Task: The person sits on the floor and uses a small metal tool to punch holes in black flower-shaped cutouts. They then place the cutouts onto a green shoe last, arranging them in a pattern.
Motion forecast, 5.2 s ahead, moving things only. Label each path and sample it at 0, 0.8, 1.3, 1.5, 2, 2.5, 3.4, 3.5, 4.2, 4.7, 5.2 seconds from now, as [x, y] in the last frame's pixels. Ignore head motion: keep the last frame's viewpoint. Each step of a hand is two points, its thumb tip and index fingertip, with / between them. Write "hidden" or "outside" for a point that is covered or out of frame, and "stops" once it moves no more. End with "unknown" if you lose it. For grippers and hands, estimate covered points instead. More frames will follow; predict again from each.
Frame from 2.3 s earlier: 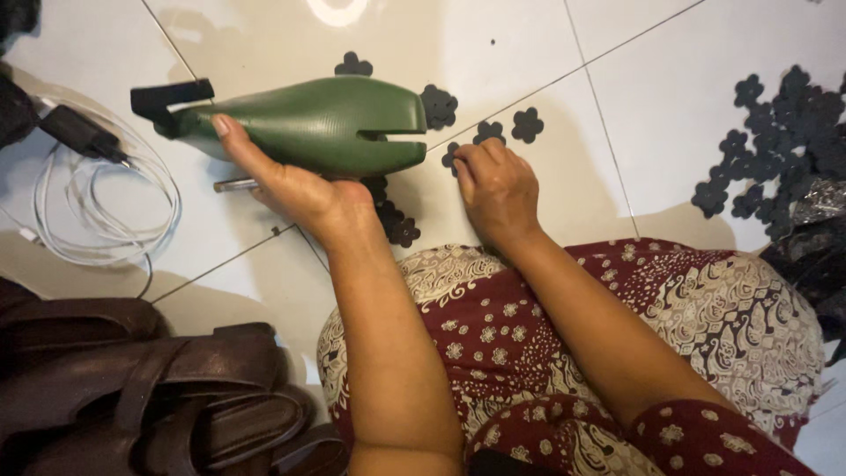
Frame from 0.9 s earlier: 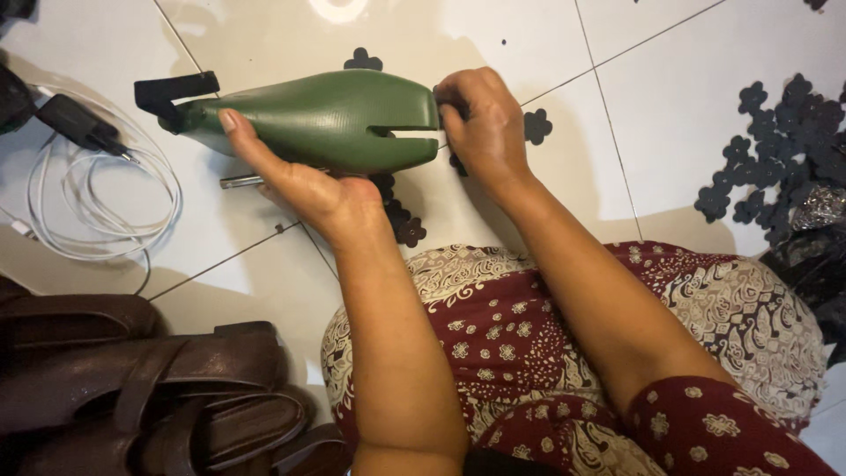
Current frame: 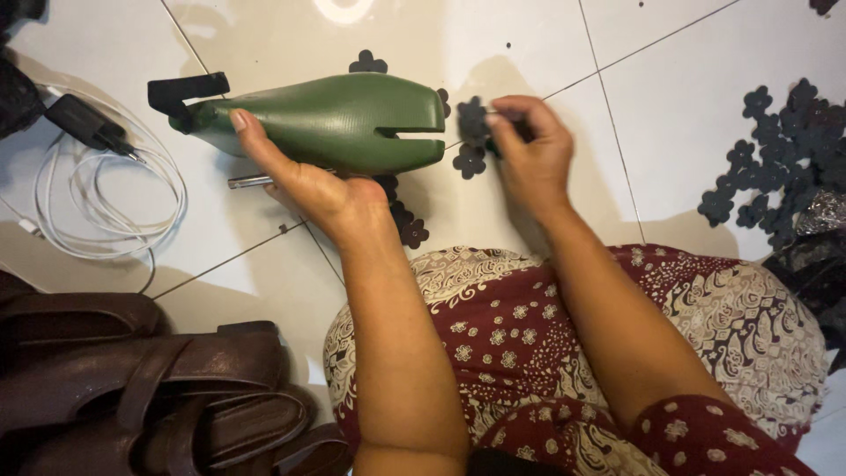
green shoe last with black strap: [320, 123] [328, 117] [328, 118] [327, 117] [325, 119] [314, 122] [314, 123] [313, 124] [314, 123] [318, 118] [351, 107]
small metal hole punch: [254, 181] [263, 173] [264, 176] [264, 176] [264, 178] [252, 183] [249, 184] [248, 185] [250, 185] [255, 180] [284, 135]
black flower cutout: [473, 116] [477, 95] [489, 96] [541, 78] [544, 80] stops
black flower cutout: [472, 124] [468, 100] [472, 103] [484, 96] stops
left hand: [238, 129]/[254, 103] [250, 120]/[264, 95] [251, 121]/[263, 101] [250, 121]/[260, 97] [244, 126]/[258, 98] [230, 133]/[247, 104] [233, 135]/[247, 110] [232, 137]/[246, 110] [235, 136]/[249, 109] [239, 129]/[250, 113] [319, 73]/[325, 98]
right hand: [492, 119]/[495, 105] [471, 112]/[485, 89] [480, 108]/[478, 75] [540, 75]/[552, 52] [493, 111]/[497, 107] [420, 123]/[433, 99] [447, 127]/[440, 121] [445, 121]/[440, 115] [553, 88]/[558, 80] [572, 85]/[573, 71] [549, 89]/[558, 77]

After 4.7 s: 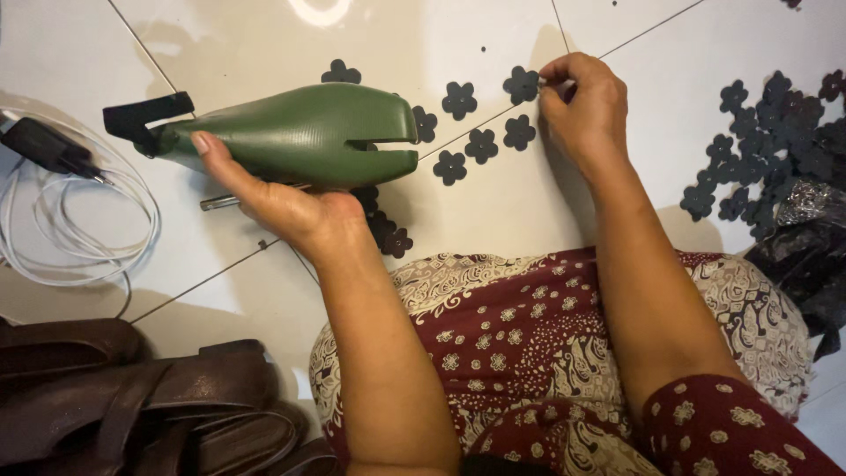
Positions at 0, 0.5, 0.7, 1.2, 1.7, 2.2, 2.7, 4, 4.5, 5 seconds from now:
green shoe last with black strap: [287, 135] [317, 125] [309, 129] [313, 128] stops
small metal hole punch: [225, 201] [249, 158] [243, 170] [248, 165] stops
black flower cutout: [521, 85] [520, 90] [516, 81] [536, 97] [519, 87] [515, 89] [516, 91] [513, 101] [513, 99] [502, 99]
left hand: [201, 152]/[217, 132] [280, 93]/[291, 116] [267, 93]/[285, 114] [273, 93]/[289, 108] [273, 94]/[290, 111] [272, 97]/[300, 112] [271, 97]/[298, 109] [271, 96]/[291, 108] [270, 102]/[300, 114] [270, 105]/[288, 111]
right hand: [546, 89]/[546, 75] [523, 94]/[531, 83] [518, 88]/[524, 73] [550, 87]/[548, 74] [533, 80]/[534, 69] [522, 83]/[524, 71] [534, 94]/[529, 83] [519, 108]/[518, 98] [519, 101]/[519, 92] [509, 99]/[514, 93]

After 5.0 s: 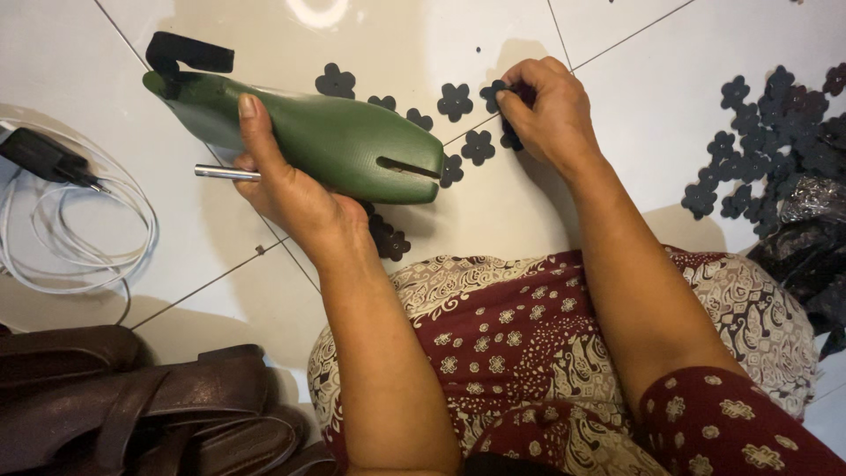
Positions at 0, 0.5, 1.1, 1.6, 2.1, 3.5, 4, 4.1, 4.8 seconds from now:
green shoe last with black strap: [295, 136] [288, 141] [289, 140] [288, 140] [278, 148] [388, 151] [690, 189] [719, 195] [674, 150]
small metal hole punch: [229, 173] [222, 177] [221, 176] [221, 177] [211, 186] [319, 143] [476, 124] [494, 122] [526, 134]
left hand: [244, 109]/[267, 114] [234, 110]/[268, 121] [235, 108]/[268, 117] [235, 114]/[265, 116] [221, 123]/[256, 124] [403, 128]/[360, 133] [522, 155]/[541, 151] [503, 146]/[521, 135] [548, 138]/[527, 123]
right hand: [502, 95]/[508, 89] [501, 92]/[511, 81] [511, 94]/[507, 84] [497, 95]/[499, 86] [501, 100]/[499, 83] [464, 205]/[479, 96] [686, 236]/[638, 175] [733, 229]/[667, 172] [704, 163]/[633, 146]

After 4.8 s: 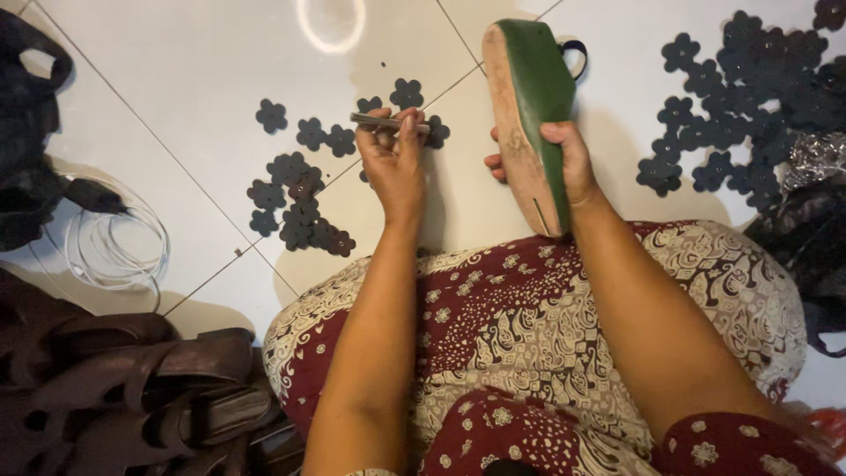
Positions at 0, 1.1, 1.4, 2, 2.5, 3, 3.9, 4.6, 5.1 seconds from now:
green shoe last with black strap: [531, 116] [530, 115] [530, 120] [502, 138] [472, 148] [500, 125] [517, 116] stops
small metal hole punch: [387, 123] [393, 125] [406, 128] [422, 132] [413, 126] [405, 121] [350, 130] [358, 140] [361, 140]
left hand: [408, 123]/[389, 113] [416, 122]/[397, 115] [425, 125]/[410, 122] [434, 133]/[422, 117] [432, 137]/[418, 108] [423, 123]/[414, 118] [366, 129]/[347, 117] [376, 141]/[357, 132] [380, 142]/[359, 132]
right hand: [551, 125]/[503, 118] [548, 122]/[502, 116] [548, 123]/[501, 120] [486, 174]/[526, 109] [471, 202]/[504, 108] [490, 176]/[532, 97] [500, 148]/[550, 80] stops

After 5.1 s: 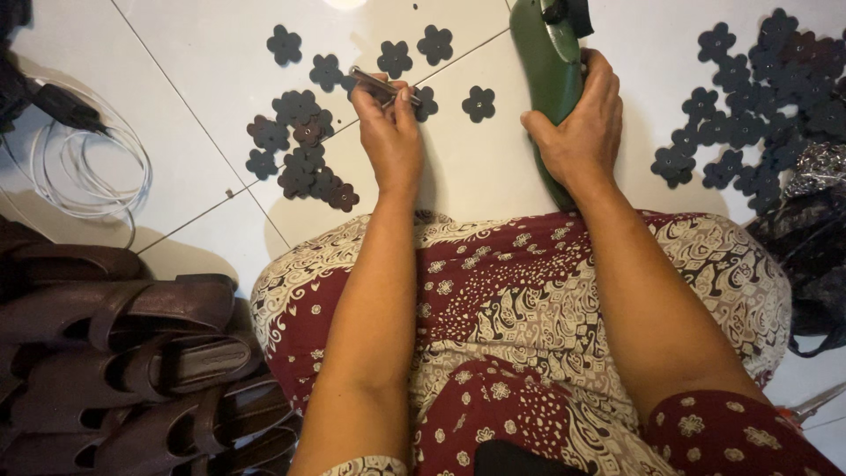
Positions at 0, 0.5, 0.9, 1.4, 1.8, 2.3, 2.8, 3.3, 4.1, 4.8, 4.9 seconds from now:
green shoe last with black strap: [551, 87] [550, 89] [472, 114] [460, 117] [541, 83] [542, 84] [533, 88] [533, 85] [460, 112] [620, 59] [626, 56]
small metal hole punch: [385, 87] [411, 97] [397, 93] [378, 88] [363, 84] [380, 73] [386, 81] [390, 78] [398, 80] [405, 81] [412, 81]
left hand: [404, 92]/[384, 79] [422, 104]/[410, 87] [420, 108]/[409, 82] [423, 108]/[411, 79] [387, 89]/[383, 81] [410, 77]/[396, 73] [411, 83]/[398, 75] [416, 81]/[403, 74] [431, 99]/[421, 71] [433, 96]/[404, 99] [433, 97]/[406, 94]
right hand: [528, 120]/[592, 51] [527, 119]/[591, 52] [479, 194]/[541, 89] [464, 192]/[499, 102] [523, 129]/[561, 62] [531, 117]/[562, 59] [521, 122]/[555, 65] [523, 120]/[560, 59] [473, 185]/[505, 95] [603, 88]/[629, 42] [609, 85]/[635, 42]

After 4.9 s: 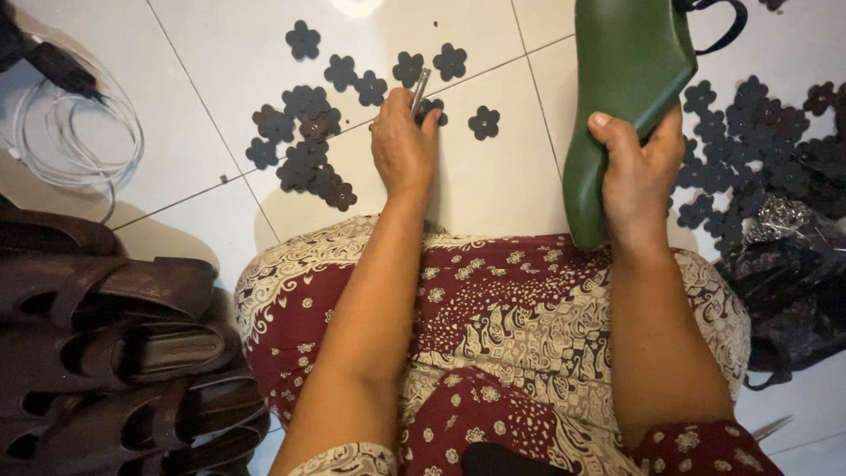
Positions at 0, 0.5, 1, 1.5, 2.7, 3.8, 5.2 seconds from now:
green shoe last with black strap: [624, 95] [621, 95] [575, 110] [558, 110] [538, 112] stops
small metal hole punch: [419, 94] [460, 96] [367, 106] [378, 107] [290, 86] [304, 95] [274, 94]
black flower cutout: [432, 114] [484, 119] [488, 121] [488, 121] [452, 120] [605, 182] hidden
black flower cutout: [484, 123] [493, 120] [501, 122] [501, 122] [462, 120] [618, 189] hidden
black flower cutout: hidden [397, 131] [403, 130] [422, 125] [380, 122] [380, 122] hidden
left hand: [437, 112]/[412, 106] [494, 118]/[464, 117] [404, 137]/[379, 130] [392, 104]/[383, 88] [296, 77]/[298, 58] [319, 87]/[311, 71] [270, 73]/[279, 69]
right hand: [605, 121]/[630, 85] [605, 117]/[628, 82] [562, 128]/[584, 92] [546, 130]/[567, 91] [465, 142]/[463, 103] [595, 192]/[603, 171] [350, 81]/[351, 47]

